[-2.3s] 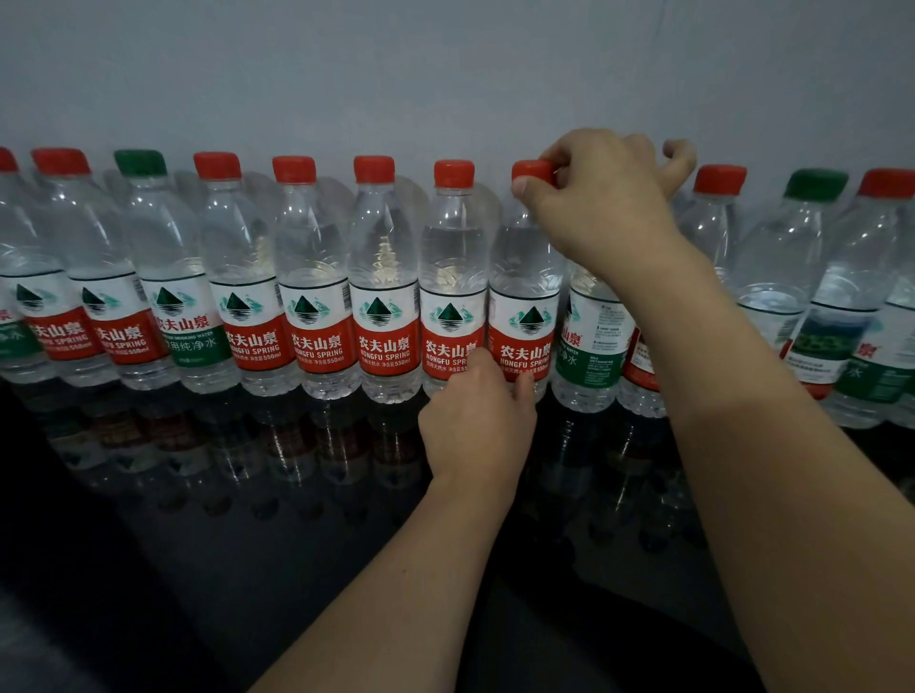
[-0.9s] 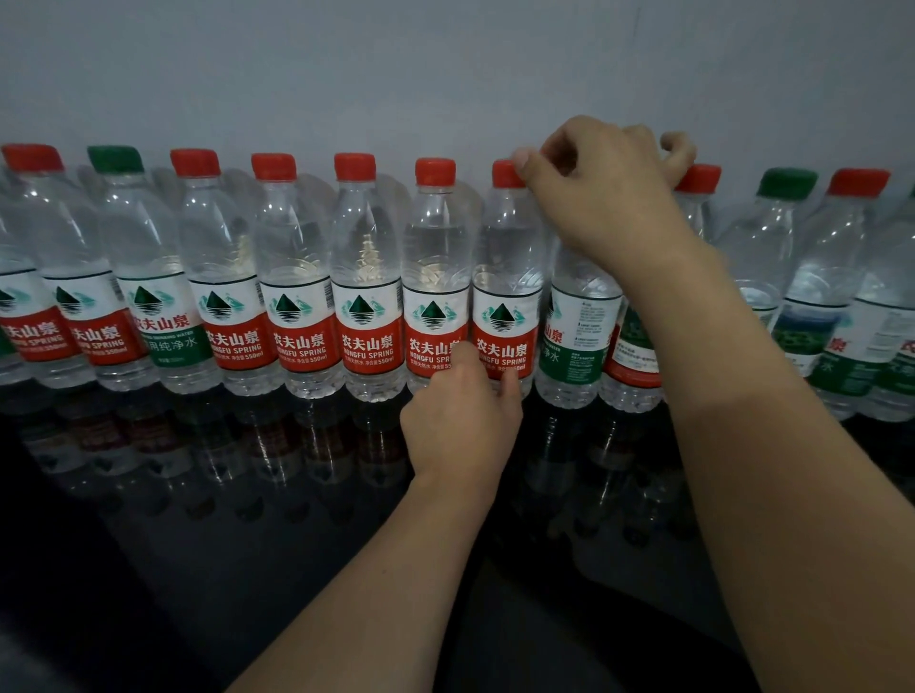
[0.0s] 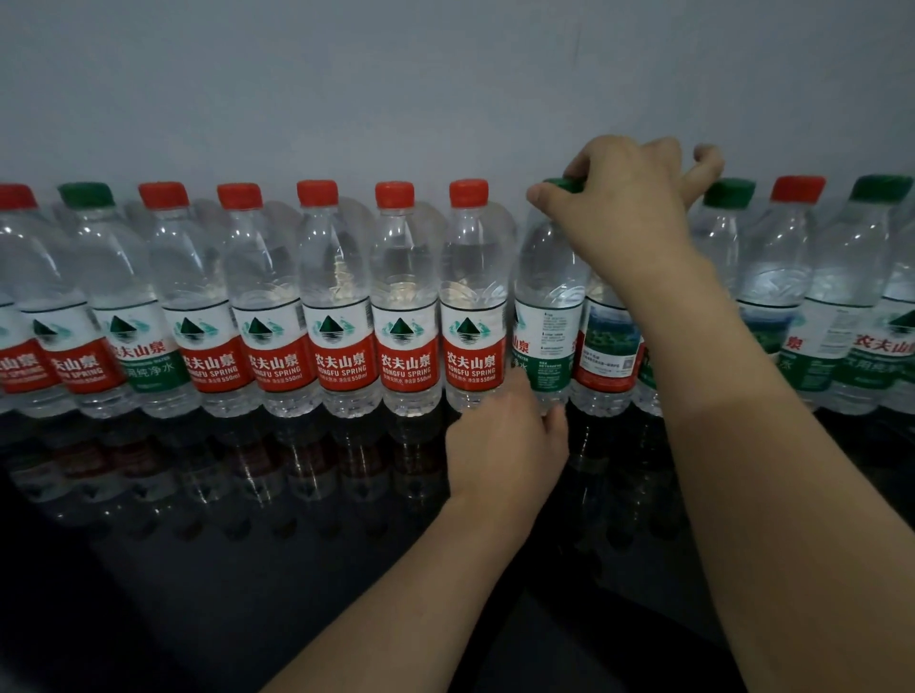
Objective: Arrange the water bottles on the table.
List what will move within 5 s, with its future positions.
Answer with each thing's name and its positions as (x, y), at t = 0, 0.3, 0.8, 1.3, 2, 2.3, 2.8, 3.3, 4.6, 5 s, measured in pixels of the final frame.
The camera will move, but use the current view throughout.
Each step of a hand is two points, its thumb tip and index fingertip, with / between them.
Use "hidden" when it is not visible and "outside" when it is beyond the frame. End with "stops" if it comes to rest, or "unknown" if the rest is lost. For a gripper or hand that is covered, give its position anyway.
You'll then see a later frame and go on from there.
red-capped water bottle: (610, 321) (610, 321) (610, 321) (610, 321) (610, 321) (610, 321) (641, 297) (637, 295) (645, 296) (645, 295)
left hand: (559, 396)/(531, 380) (570, 381)/(534, 372) (549, 378)/(522, 385) (540, 379)/(517, 382) (540, 377)/(514, 382) (540, 379)/(514, 385) (600, 375)/(572, 372) (619, 373)/(583, 368) (620, 375)/(585, 358) (616, 376)/(584, 369)
right hand: (539, 171)/(577, 184) (542, 166)/(565, 177) (546, 167)/(569, 175) (543, 172)/(550, 177) (544, 174)/(548, 174) (540, 175)/(550, 172) (630, 182)/(647, 168) (617, 177)/(638, 187) (623, 166)/(644, 172) (620, 164)/(652, 162)

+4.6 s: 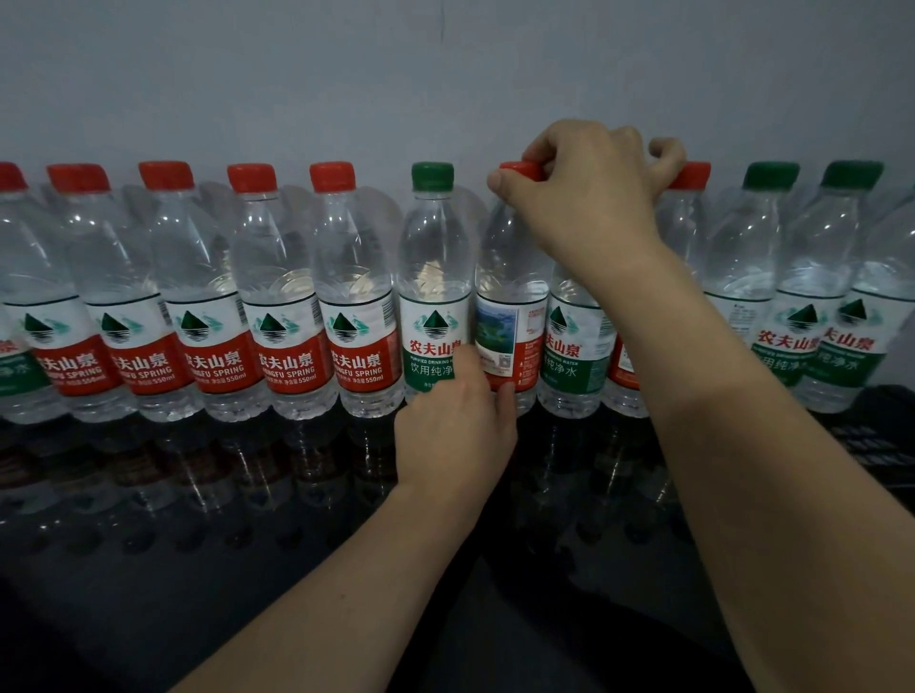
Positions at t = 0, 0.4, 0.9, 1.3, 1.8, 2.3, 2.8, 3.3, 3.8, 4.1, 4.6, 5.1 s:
left hand: (511, 375)/(478, 357) (508, 377)/(477, 370) (507, 376)/(478, 377) (508, 374)/(478, 377) (507, 371)/(477, 380) (505, 372)/(474, 383) (511, 376)/(475, 384) (514, 378)/(475, 384) (515, 379)/(475, 385) (514, 380)/(474, 385) (518, 343)/(493, 334) (525, 369)/(484, 382)
right hand: (498, 151)/(528, 159) (492, 148)/(534, 148) (483, 151)/(528, 145) (505, 144)/(522, 140) (498, 154)/(526, 158) (493, 157)/(530, 156) (494, 153)/(535, 152) (505, 153)/(522, 154) (512, 157)/(517, 158) (512, 154)/(514, 145) (563, 131)/(569, 150) (502, 148)/(527, 162)

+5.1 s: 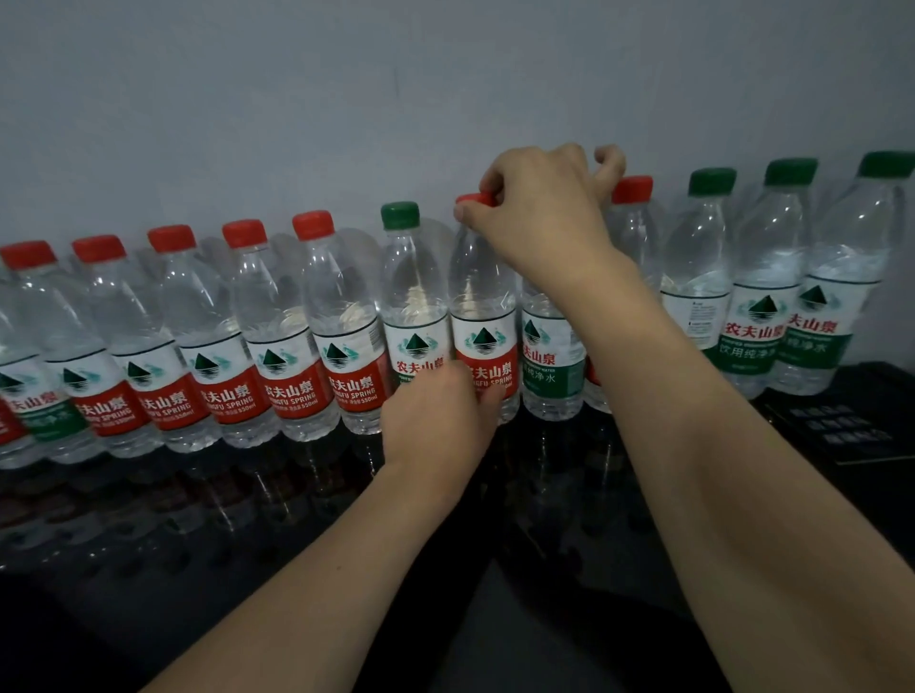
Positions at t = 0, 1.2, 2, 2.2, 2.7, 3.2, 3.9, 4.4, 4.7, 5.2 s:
red-capped water bottle: (485, 307) (495, 357) stops
green-capped water bottle: (550, 332) (562, 302) (558, 307) (562, 307) (562, 314) (561, 314) (600, 309) stops
red-capped water bottle: (632, 240) (632, 240) (632, 240) (632, 240) (632, 240) (632, 240) (632, 240) (632, 293) (625, 296) (622, 297)
left hand: (505, 379)/(469, 394) (557, 352)/(520, 310) (575, 384)/(541, 367) (580, 389)/(540, 387) (565, 382)/(529, 376) (566, 380)/(527, 376) (590, 315)/(569, 317) (660, 162)/(670, 141) (640, 183)/(659, 164) (653, 186)/(656, 169)
right hand: (460, 184)/(487, 192) (531, 182)/(560, 176) (536, 185)/(566, 171) (551, 182)/(557, 178) (561, 181)/(556, 181) (556, 182)/(547, 184) (702, 171)/(697, 143) (624, 360)/(651, 327) (621, 369)/(644, 342) (615, 375)/(643, 376)

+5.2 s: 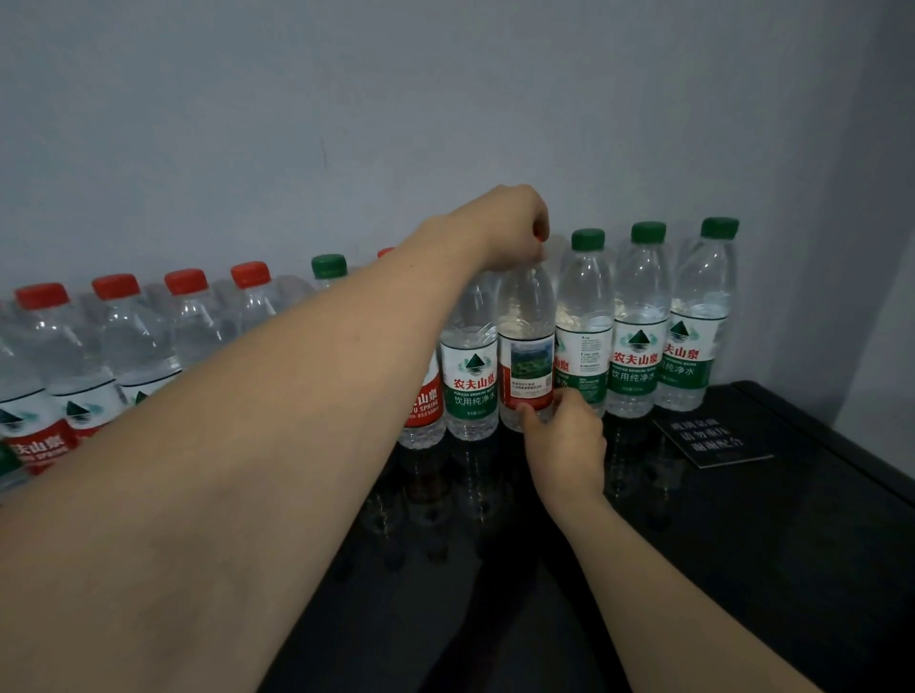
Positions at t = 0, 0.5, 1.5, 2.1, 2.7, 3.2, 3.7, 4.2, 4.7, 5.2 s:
left hand: (540, 245)/(544, 230) (537, 240)/(541, 238) (531, 243)/(530, 248) (535, 244)/(527, 247) (550, 241)/(525, 243) (547, 240)/(525, 238) (589, 221)/(592, 231) (609, 236)/(600, 236) (608, 235)/(579, 235) (615, 231)/(581, 232)
right hand: (523, 400)/(548, 400) (520, 399)/(550, 402) (520, 398)/(552, 396) (518, 398)/(553, 387) (524, 399)/(550, 391) (522, 396)/(550, 389) (568, 391)/(606, 384) (581, 385)/(603, 386) (581, 391)/(606, 387) (592, 397)/(600, 394)

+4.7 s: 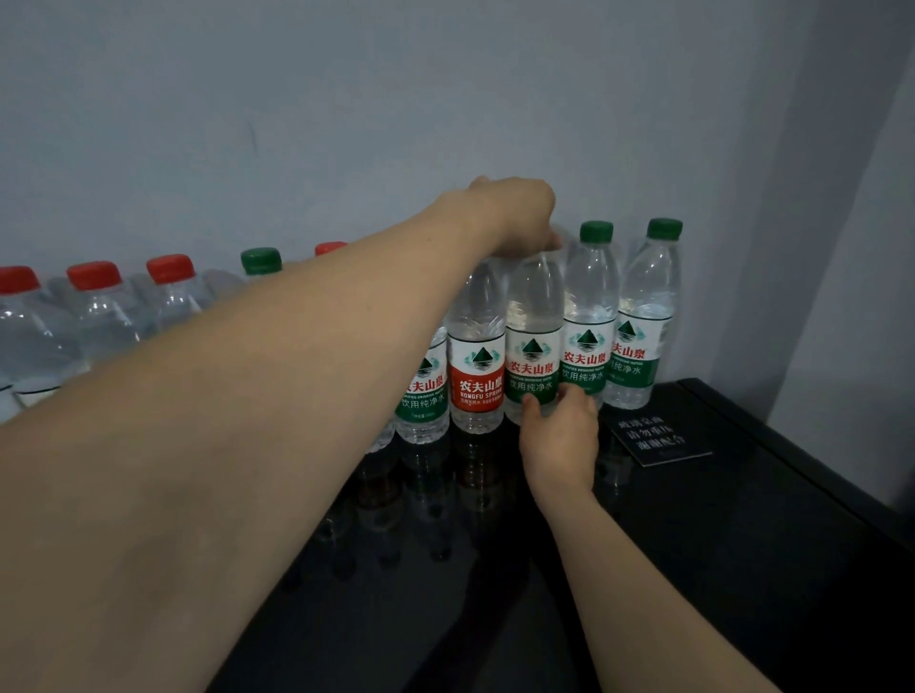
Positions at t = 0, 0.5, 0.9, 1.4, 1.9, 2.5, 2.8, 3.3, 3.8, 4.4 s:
green-capped water bottle: (533, 329) (534, 329) (534, 329) (551, 387) stops
green-capped water bottle: (589, 314) (589, 314) (589, 314) (589, 318) (594, 320) (615, 346) stops
left hand: (557, 232)/(528, 232) (563, 229)/(528, 229) (559, 231)/(528, 235) (598, 221)/(607, 203) (594, 220)/(594, 227) (662, 225)/(666, 226) (663, 221)/(651, 223) (674, 226)/(654, 226) (668, 222)/(644, 221) (665, 233)/(643, 212)
right hand: (531, 390)/(556, 385) (542, 396)/(551, 392) (537, 394)/(552, 389) (584, 385)/(605, 379) (579, 385)/(596, 380) (629, 380)/(641, 375) (628, 391)/(635, 380) (621, 390)/(637, 375) (622, 390)/(638, 373) (636, 392)/(643, 377)

